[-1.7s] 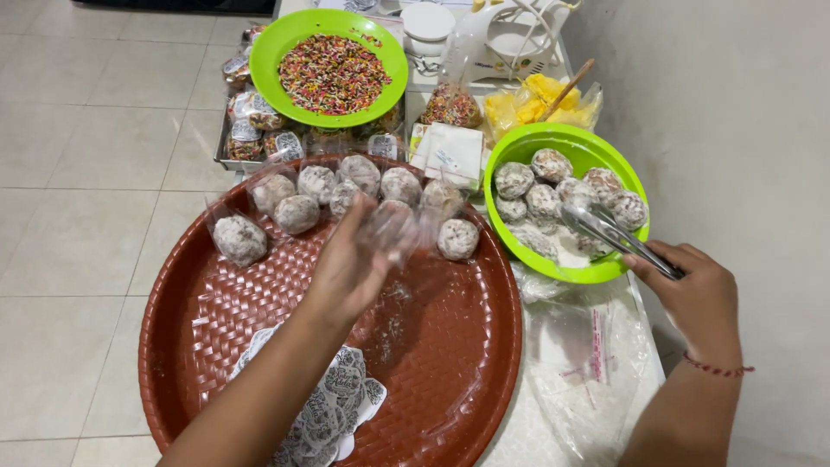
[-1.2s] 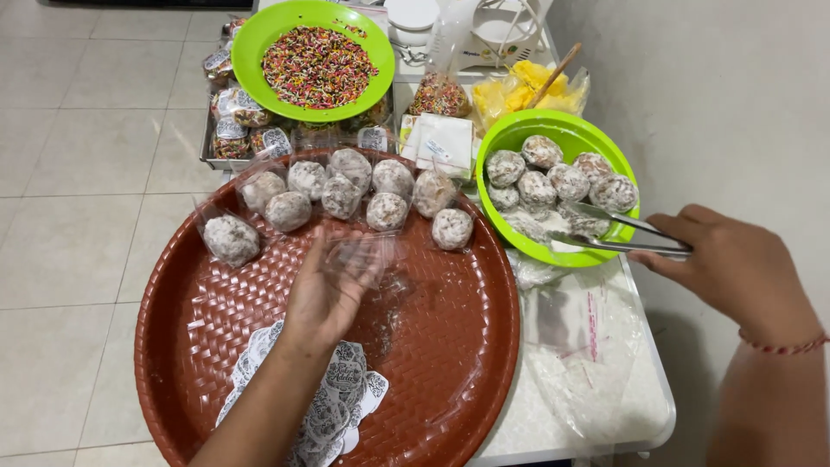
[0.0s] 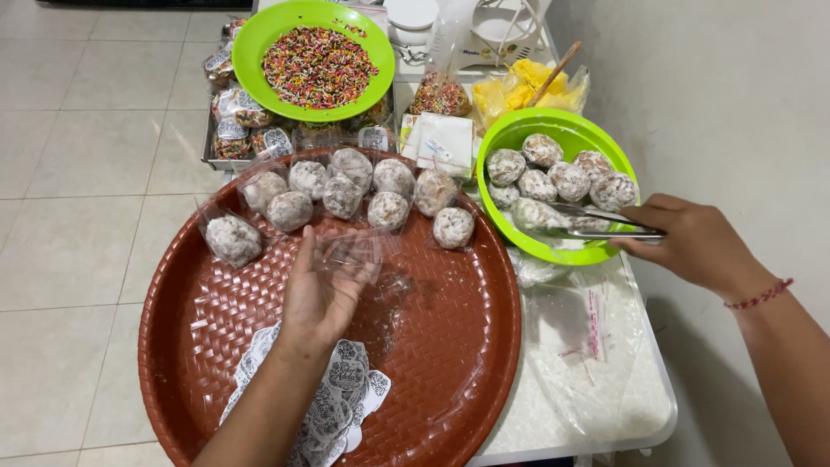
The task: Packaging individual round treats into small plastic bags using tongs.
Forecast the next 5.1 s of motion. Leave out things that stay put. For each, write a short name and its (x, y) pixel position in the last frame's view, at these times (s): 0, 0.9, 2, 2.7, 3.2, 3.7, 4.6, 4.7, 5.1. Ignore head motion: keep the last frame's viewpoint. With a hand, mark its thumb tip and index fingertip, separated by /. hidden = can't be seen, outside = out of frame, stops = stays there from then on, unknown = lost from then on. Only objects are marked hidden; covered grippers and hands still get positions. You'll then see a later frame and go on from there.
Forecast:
metal tongs: (599, 223) (555, 262) (492, 282) (504, 277) (587, 227) (613, 211) (615, 191) (625, 191) (629, 192)
small clear plastic bag: (350, 257) (352, 253) (372, 263) (398, 254) (511, 177) (553, 160) (541, 156) (546, 152) (546, 151)
round powdered treat: (534, 215) (480, 246) (417, 267) (429, 260) (521, 181) (551, 158) (540, 156) stops
left hand: (308, 228)/(334, 234) (305, 228)/(338, 234) (317, 232)/(349, 224) (342, 217)/(375, 211) (478, 133)/(508, 135) (536, 123)/(528, 110) (536, 146)/(516, 148) (532, 142)/(516, 146) (544, 140)/(513, 141)
right hand: (620, 246)/(621, 213) (588, 276)/(578, 259) (527, 292)/(507, 289) (539, 283)/(527, 299) (615, 243)/(591, 255) (636, 214)/(616, 230) (647, 209)/(639, 214) (660, 207)/(649, 207) (661, 211)/(653, 208)

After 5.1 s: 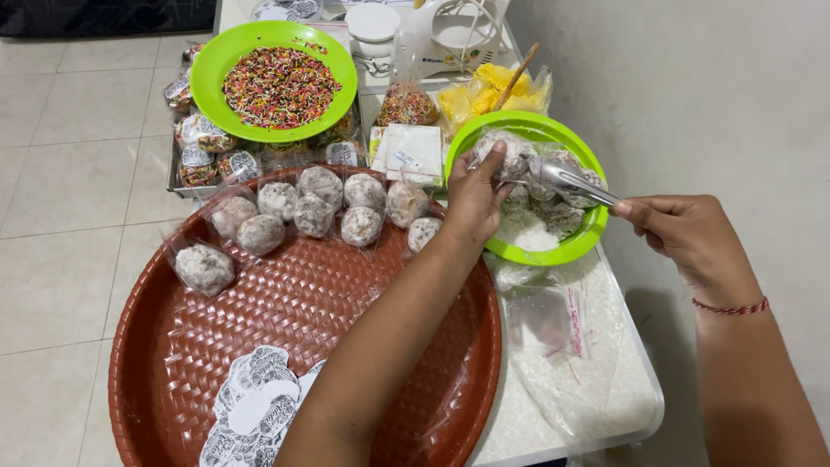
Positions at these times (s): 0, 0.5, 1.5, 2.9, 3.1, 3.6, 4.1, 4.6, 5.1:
metal tongs: (587, 189) (634, 177) (570, 218) (574, 224) (577, 225) (538, 221) (536, 219) (537, 226) (542, 226)
small clear plastic bag: (508, 154) (497, 143) (189, 238) (384, 234) stops
round powdered treat: (503, 154) (494, 144) (188, 241) (385, 235) stops
left hand: (501, 145)/(476, 147) (471, 133)/(469, 138) (184, 261)/(172, 239) (388, 255)/(364, 219) (324, 290)/(327, 281) (187, 404)/(181, 393) (177, 411)/(129, 394) (148, 416)/(122, 399) (140, 425)/(124, 404)
right hand: (619, 206)/(612, 203) (663, 200)/(653, 206) (586, 243)/(590, 226) (581, 247)/(596, 225) (590, 245)/(599, 228) (546, 239)/(553, 221) (559, 237)/(556, 208) (566, 240)/(559, 203) (636, 266)/(641, 248)

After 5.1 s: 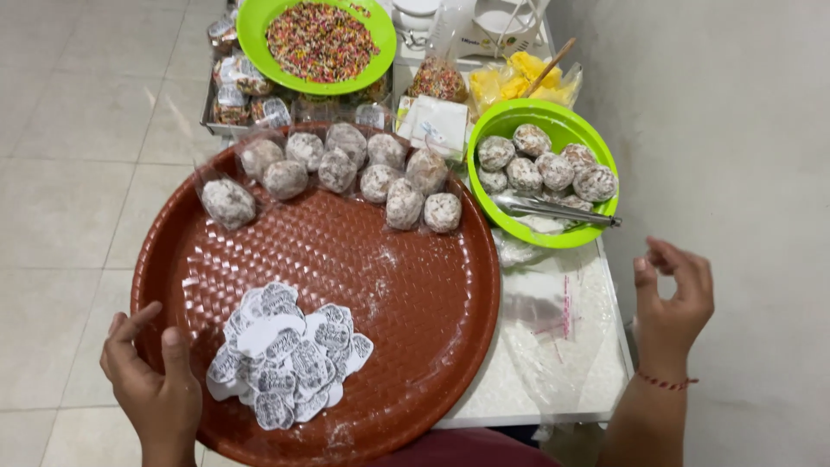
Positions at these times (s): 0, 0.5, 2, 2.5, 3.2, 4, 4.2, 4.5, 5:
small clear plastic bag: hidden hidden (530, 311) (533, 310) (444, 295) (441, 289) (438, 294) (438, 297) (443, 302)
left hand: (171, 327)/(154, 308) (158, 326)/(139, 310) (408, 301)/(404, 266) (410, 303)/(406, 267) (435, 270)/(458, 279) (428, 285)/(444, 282) (433, 296)/(451, 285) (439, 300)/(457, 291) (441, 311)/(444, 318)
right hand: (644, 258)/(651, 242) (516, 313)/(528, 290) (521, 315)/(531, 315) (547, 302)/(545, 300) (447, 322)/(439, 301) (461, 293)/(455, 272) (452, 297)/(447, 268) (447, 300)/(447, 283) (457, 299)/(463, 254)

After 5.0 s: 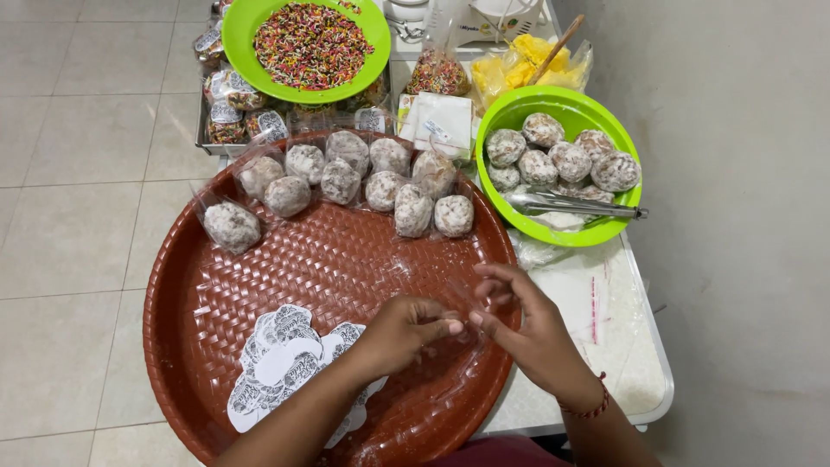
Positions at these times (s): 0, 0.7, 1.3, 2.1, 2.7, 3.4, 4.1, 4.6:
small clear plastic bag: (460, 318) (448, 340) (449, 305) (438, 302) (442, 296) (438, 291) (440, 290) (459, 295)
left hand: (459, 327)/(462, 332) (456, 322)/(463, 342) (451, 303)/(458, 307) (439, 293)/(436, 301) (445, 298)/(447, 294) (454, 310)/(460, 300) (474, 332)/(479, 324) (420, 283)/(406, 248)
right hand: (474, 315)/(478, 266) (470, 323)/(468, 290) (470, 316)/(472, 283) (450, 326)/(445, 317) (449, 338)/(437, 308) (453, 346)/(432, 303) (440, 328)/(416, 280) (431, 337)/(430, 278)

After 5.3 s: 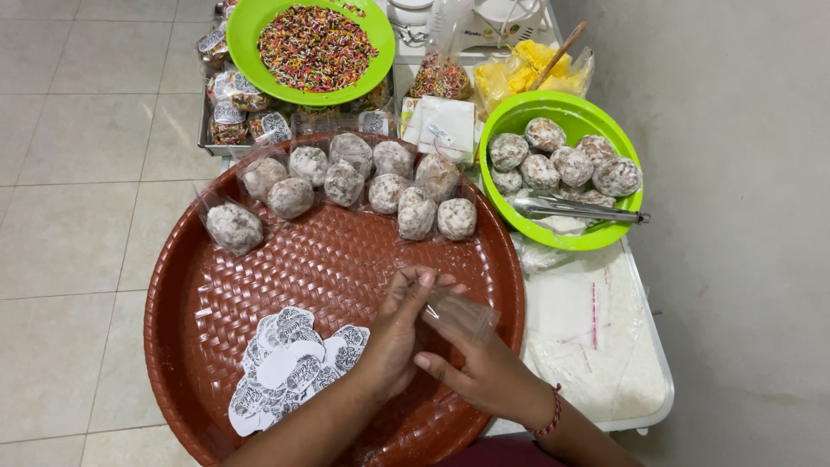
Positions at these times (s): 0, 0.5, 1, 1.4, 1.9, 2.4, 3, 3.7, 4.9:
metal tongs: (581, 210) (581, 210) (581, 210) (581, 210) (570, 205) (571, 203) (582, 167) (548, 163) (624, 202)
small clear plastic bag: (456, 313) (429, 293) (400, 278) (394, 272) stops
round powdered treat: (508, 152) (508, 152) (508, 152) (508, 152) (508, 152) (508, 152) (508, 152) (508, 148) (535, 206)
left hand: (428, 275)/(433, 277) (380, 260)/(408, 271) (353, 250)/(388, 257) (345, 247)/(386, 253) (342, 248)/(382, 251) (344, 253)/(380, 252) (345, 251)/(380, 252) stops
right hand: (415, 357)/(408, 302) (423, 367)/(411, 310) (558, 336)/(555, 311) (562, 321)/(564, 288) (579, 220)/(610, 219) (579, 213)/(628, 210) (595, 197)/(600, 163) (564, 195)/(569, 153) (630, 217)/(636, 217)

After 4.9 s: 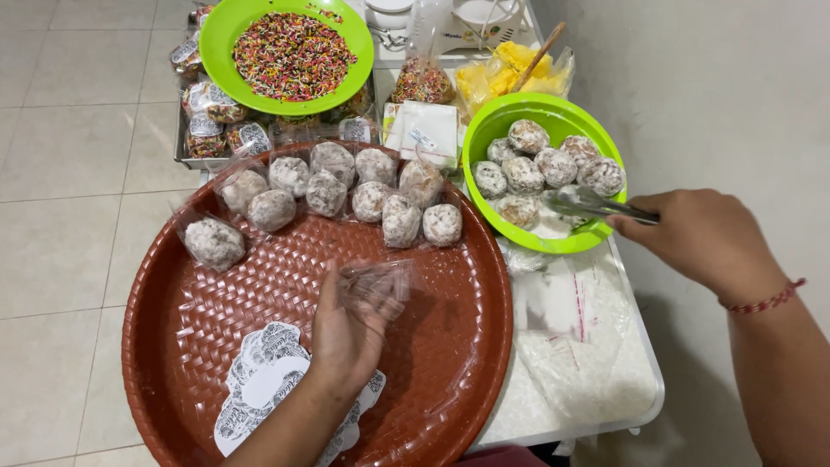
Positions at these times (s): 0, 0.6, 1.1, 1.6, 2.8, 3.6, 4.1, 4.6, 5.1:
metal tongs: (604, 208) (587, 206) (566, 207) (577, 209) (573, 210) (541, 223) (566, 216) (576, 219) (560, 216)
right hand: (612, 221)/(619, 219) (603, 216)/(603, 210) (582, 208)/(628, 220) (588, 217)/(612, 225) (588, 208)/(625, 237) (554, 224)/(578, 233) (574, 239)/(599, 228) (582, 236)/(605, 236) (572, 235)/(575, 210)

